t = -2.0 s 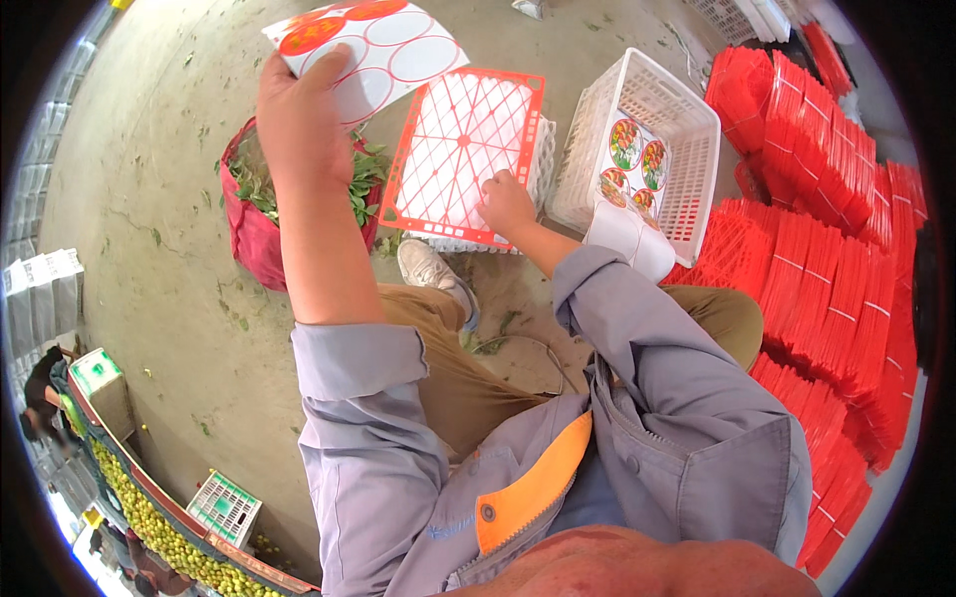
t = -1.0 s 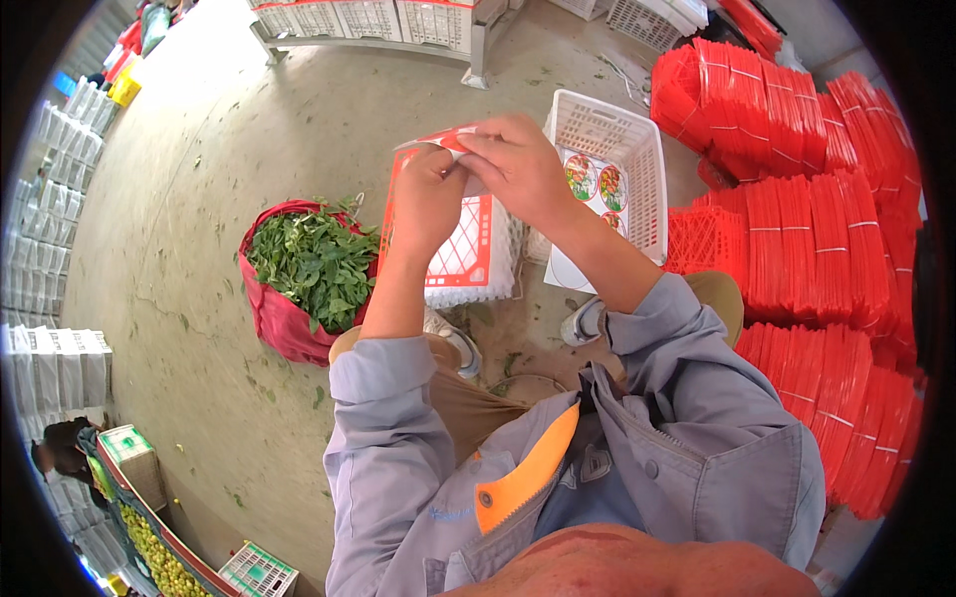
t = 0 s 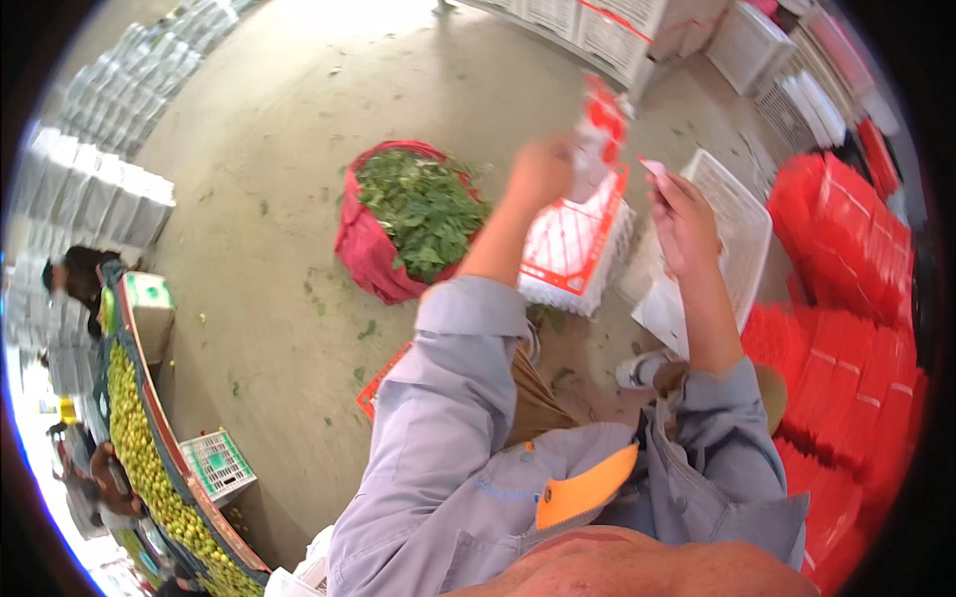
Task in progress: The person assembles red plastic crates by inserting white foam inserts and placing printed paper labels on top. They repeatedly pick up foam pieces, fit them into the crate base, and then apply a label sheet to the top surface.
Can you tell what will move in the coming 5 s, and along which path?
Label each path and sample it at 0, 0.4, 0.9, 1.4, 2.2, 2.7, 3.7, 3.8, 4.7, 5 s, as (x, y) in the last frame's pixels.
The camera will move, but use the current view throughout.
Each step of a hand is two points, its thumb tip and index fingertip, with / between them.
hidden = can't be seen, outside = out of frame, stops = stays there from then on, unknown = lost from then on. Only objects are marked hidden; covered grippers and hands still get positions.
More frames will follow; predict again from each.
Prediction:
sheet of small red oval stickers: (597, 137) (486, 106) (518, 118) (497, 122) (505, 124) (561, 131) (642, 210) (639, 211) (526, 139) (499, 147)
small red oval sticker: (653, 167) (596, 172) (576, 162) (578, 170) (580, 172) hidden hidden hidden (578, 161) (578, 161)
small red oval sticker: hidden (501, 84) (537, 97) (509, 98) (519, 99) (587, 122) hidden hidden (658, 185) (535, 243)
left hand: (564, 156)/(573, 139) (473, 114)/(470, 99) (499, 125)/(494, 112) (480, 125)/(472, 113) (490, 127)/(485, 113) (546, 145)/(548, 127) (647, 225)/(647, 218) (645, 226)/(643, 217) (508, 143)/(511, 134) (483, 119)/(484, 103)
right hand: (662, 177)/(652, 167) (601, 184)/(601, 179) (582, 166)/(578, 169) (576, 175)/(576, 174) (578, 186)/(582, 171) (627, 168)/(623, 156) (667, 233)/(668, 215) (666, 232)/(664, 215) (670, 200)/(663, 194) (547, 253)/(548, 253)

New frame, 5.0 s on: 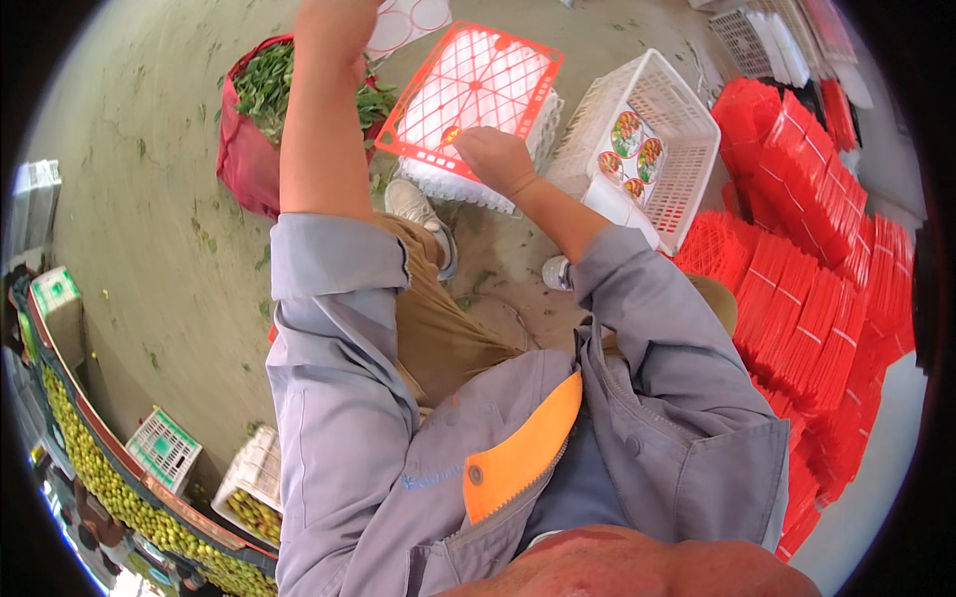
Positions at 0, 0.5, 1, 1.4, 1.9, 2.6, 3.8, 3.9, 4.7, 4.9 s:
sheet of small red oval stickers: (406, 18) (425, 22) (437, 17) (436, 1) (526, 107) (578, 149) hidden hidden hidden hidden
sheet of large oval fruit labels: (620, 209) (620, 209) (620, 209) (620, 209) (609, 209) (724, 204) (665, 254) (658, 242) (621, 219) (620, 224)
large oval fruit label: hidden hidden hidden hidden hidden (720, 148) hidden hidden (651, 170) (645, 162)
left hand: outside outside outside outside (529, 90)/(550, 65) (631, 136)/(633, 125) (627, 190)/(619, 181) (626, 193)/(619, 184) (564, 166)/(581, 152) (584, 166)/(614, 144)
right hand: (465, 148)/(465, 147) (458, 156)/(455, 154) (450, 166)/(448, 158) (496, 172)/(491, 148) (623, 221)/(642, 213) (683, 242)/(707, 213) (651, 190)/(654, 180) (648, 192)/(651, 183) (681, 181)/(682, 179) (661, 191)/(680, 168)

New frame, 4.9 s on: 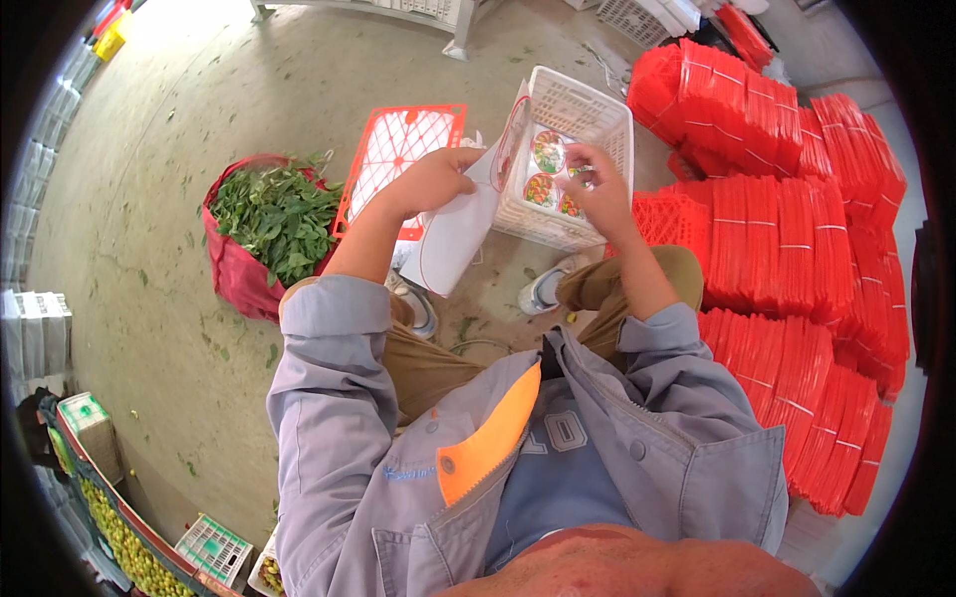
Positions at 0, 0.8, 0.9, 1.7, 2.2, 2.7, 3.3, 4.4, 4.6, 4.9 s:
sheet of large oval fruit labels: (471, 209) (454, 193) (454, 191) (432, 213) (443, 185) (347, 218) (229, 187) (254, 172) (252, 176) (251, 180)
large oval fruit label: (537, 164) (514, 153) (522, 151) (484, 179) (472, 178) (458, 177) (412, 160) stops
left hand: (476, 188)/(499, 161) (424, 182)/(446, 161) (419, 177)/(438, 160) (432, 193)/(461, 168) (447, 152)/(459, 139) (355, 179)/(377, 159) (218, 189)/(213, 162) (247, 148)/(243, 128) (238, 157)/(232, 135) (240, 157)/(232, 135)
right hand: (557, 180)/(566, 153) (574, 159)/(569, 158) (588, 155)/(579, 152) (492, 187)/(481, 202) (513, 152)/(510, 153) (493, 177)/(497, 185) (451, 165)/(447, 169) (419, 173)/(419, 174) stops

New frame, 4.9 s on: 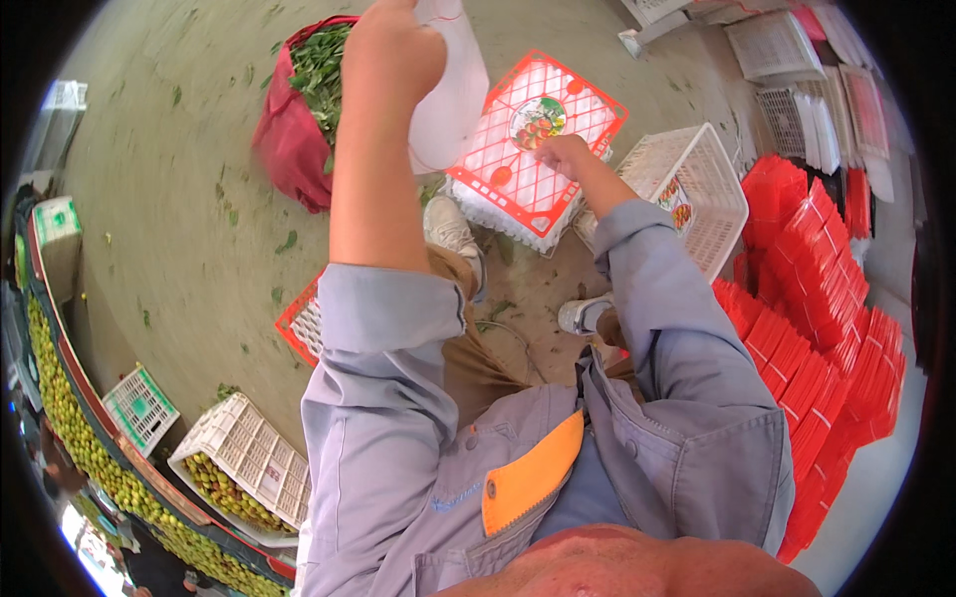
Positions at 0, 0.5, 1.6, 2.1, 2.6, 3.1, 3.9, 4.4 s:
sheet of small red oval stickers: hidden hidden hidden hidden (636, 249) (696, 281) hidden hidden
sheet of large oval fruit labels: (448, 87) outside outside (643, 211) (681, 267) (709, 308) (664, 261) (665, 271)
left hand: (406, 25)/outside (518, 34)/(492, 11) (518, 52)/(515, 25) (616, 183)/(636, 154) (623, 257)/(636, 245) (671, 277)/(702, 252) (521, 211)/(510, 167) (515, 184)/(531, 166)
right hand: (541, 145)/(540, 146) (571, 116)/(584, 110) (609, 195)/(604, 175) (693, 238)/(668, 218) (715, 286)/(712, 278) (729, 304)/(723, 287) (684, 278)/(682, 273) (684, 286)/(682, 278)

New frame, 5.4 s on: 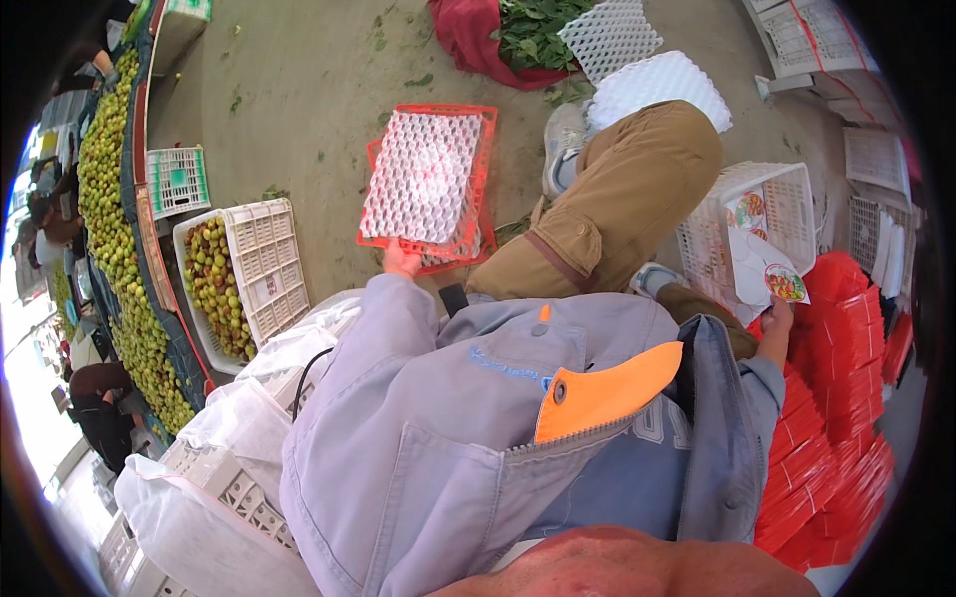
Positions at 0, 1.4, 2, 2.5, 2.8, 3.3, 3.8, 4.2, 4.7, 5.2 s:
sheet of large oval fruit labels: (766, 269) (747, 274) (793, 268) (767, 275) (766, 270) (762, 246) (742, 251) stops
white foam net sheet: (609, 37) (595, 33) (668, 76) (666, 111) (659, 106) stops
red plastic lattice crate lid: hidden hidden hidden hidden hidden (758, 372) (758, 372) (744, 376) (749, 383) (820, 192)
left hand: (390, 233)/(399, 226) (558, 59)/(552, 69) (654, 80)/(670, 83) (633, 132)/(650, 145) (626, 143)/(654, 138) (623, 93)/(642, 85) (737, 149)/(753, 153) (688, 126)/(699, 126) (693, 125)/(705, 124) (664, 65)/(661, 49)
right hand: (771, 290)/(773, 284) (772, 311)/(774, 303) (802, 310)/(804, 303) (781, 299)/(782, 292) (780, 292)/(780, 285) (771, 269)/(770, 268) (754, 310)/(754, 307) (704, 370)/(709, 375) (738, 414)/(745, 416) (815, 264)/(825, 276)

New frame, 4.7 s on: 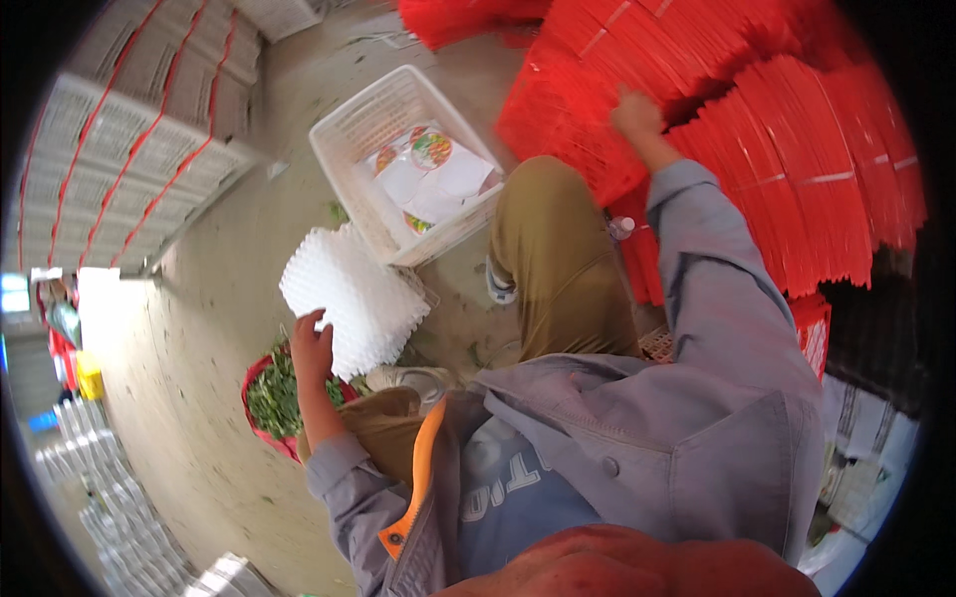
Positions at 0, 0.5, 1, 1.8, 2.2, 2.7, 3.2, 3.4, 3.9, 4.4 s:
sheet of large oval fruit labels: (436, 175) (436, 175) (436, 175) (446, 168) (442, 178) (416, 161) (370, 264) (349, 262) (316, 292) (339, 323)
red plastic lattice crate lid: (575, 127) (291, 216) (319, 312) (321, 305) (323, 316) stops
left hand: (329, 328)/(323, 311) (294, 356)/(283, 351) (293, 389)/(279, 379) (376, 326)/(343, 307) (382, 318)/(352, 302) (339, 320)/(320, 304) (311, 307)/(298, 297) (308, 318)/(303, 293) (296, 316)/(301, 310) (321, 332)/(319, 321)
right hand: (623, 105)/(623, 89) (377, 144)/(387, 105) (375, 302)/(379, 263) (399, 205)/(391, 191) (472, 193)/(467, 158) (459, 136)/(454, 135) (350, 184)/(317, 201) (344, 183)/(299, 199) (325, 297)/(295, 285) (319, 323)/(304, 321)

